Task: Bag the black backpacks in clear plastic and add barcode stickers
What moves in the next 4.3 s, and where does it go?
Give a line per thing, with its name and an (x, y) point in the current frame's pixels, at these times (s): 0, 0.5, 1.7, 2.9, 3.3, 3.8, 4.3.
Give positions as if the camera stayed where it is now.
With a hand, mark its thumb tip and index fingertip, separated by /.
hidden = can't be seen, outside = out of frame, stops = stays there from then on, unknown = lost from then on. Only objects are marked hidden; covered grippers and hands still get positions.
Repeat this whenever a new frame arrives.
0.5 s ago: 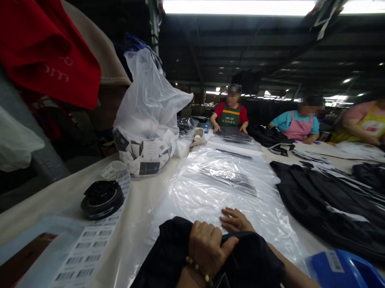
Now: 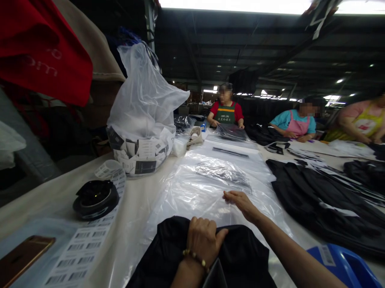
black backpack: (202, 260) outside stops
clear plastic bag: (214, 196) (212, 193) (212, 195) (211, 195) (212, 204) (214, 242) (212, 257)
left hand: (223, 227)/(215, 234) (199, 212)/(200, 201) (215, 192)/(209, 200) (143, 199)/(146, 202) (150, 214)/(150, 236) (119, 263)/outside outside
right hand: (224, 191)/(223, 200) (226, 189)/(227, 200) (214, 200)/(218, 183) (267, 222)/(270, 226) (272, 244)/(270, 263) outside outside

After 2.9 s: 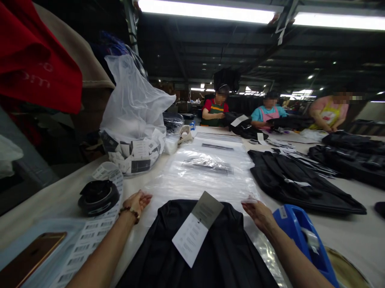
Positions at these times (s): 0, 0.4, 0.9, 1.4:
clear plastic bag: (202, 182) (202, 188) (204, 213) (203, 222)
left hand: (143, 192)/(146, 194) (151, 202)/(153, 219) (131, 236)/(125, 273) (118, 276)/(126, 262)
right hand: (245, 197)/(247, 200) (248, 211)/(246, 224) (277, 269)/outside outside

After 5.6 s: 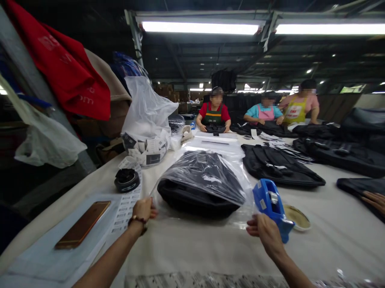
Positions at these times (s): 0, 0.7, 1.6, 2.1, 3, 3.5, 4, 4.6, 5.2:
black backpack: (202, 184) (202, 190) (201, 193) (200, 191) (202, 190) (202, 191) stops
clear plastic bag: (202, 182) (204, 192) stops
left hand: (152, 198)/(154, 207) (168, 222)/(171, 213) unknown
right hand: (253, 210)/(250, 215) (228, 239)/(226, 229) (224, 216)/(215, 207) (220, 217)/(214, 203) (212, 242)/(204, 230) (200, 246)/(195, 244) (227, 231)/(218, 220) (208, 224)/(204, 215) unknown

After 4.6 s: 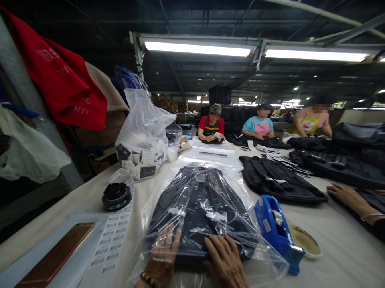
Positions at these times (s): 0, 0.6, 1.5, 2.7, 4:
black backpack: (202, 212) (202, 212) (200, 214) (199, 220) (200, 218)
clear plastic bag: (205, 212) (203, 212) (203, 214) (199, 224) (199, 228)
left hand: (170, 246)/(181, 230) (168, 250)/(180, 229) (163, 254)/(165, 230) (127, 249)/(118, 255) (108, 276)/(111, 273)

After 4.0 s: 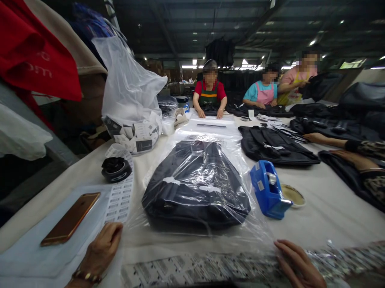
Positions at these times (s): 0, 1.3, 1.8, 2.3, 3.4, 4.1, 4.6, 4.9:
clear plastic bag: (197, 192) (198, 190) (198, 184) (198, 184) (195, 188) (196, 185) (193, 186) (193, 187)
strip of clear tape: hidden hidden hidden hidden (279, 190) (285, 213) (270, 217) (240, 225)
left hand: (119, 233)/(121, 230) (204, 233)/(215, 206) (208, 226)/(213, 206) (206, 219)/(213, 206) stops
right hand: (282, 262)/(276, 246) (229, 255)/(217, 248) (222, 220)/(220, 226) (240, 218)/(237, 218) (281, 184)/(280, 192) (288, 213)/(283, 216) (276, 224)/(274, 223) (245, 227)/(244, 234)

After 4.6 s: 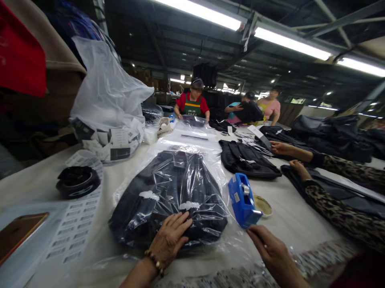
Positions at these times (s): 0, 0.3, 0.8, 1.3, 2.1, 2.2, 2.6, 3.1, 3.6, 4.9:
strip of clear tape: (245, 228) (218, 239) (191, 234) (190, 222) (194, 220) (194, 218) (188, 225) hidden hidden hidden
left hand: (182, 233)/(193, 220) (183, 233)/(193, 220) (185, 237)/(193, 220) (191, 242)/(193, 221) (190, 243)/(194, 222) (188, 244)/(193, 221) (184, 242)/(190, 220) (115, 252)/(127, 237) (115, 251)/(125, 247) (115, 255)/(123, 252)
right hand: (250, 234)/(248, 234) (222, 241)/(222, 249) (196, 241)/(198, 246) (194, 235)/(189, 235) (198, 230)/(199, 219) (199, 219)/(202, 219) (197, 238)/(189, 226) (195, 240)/(189, 226) stops

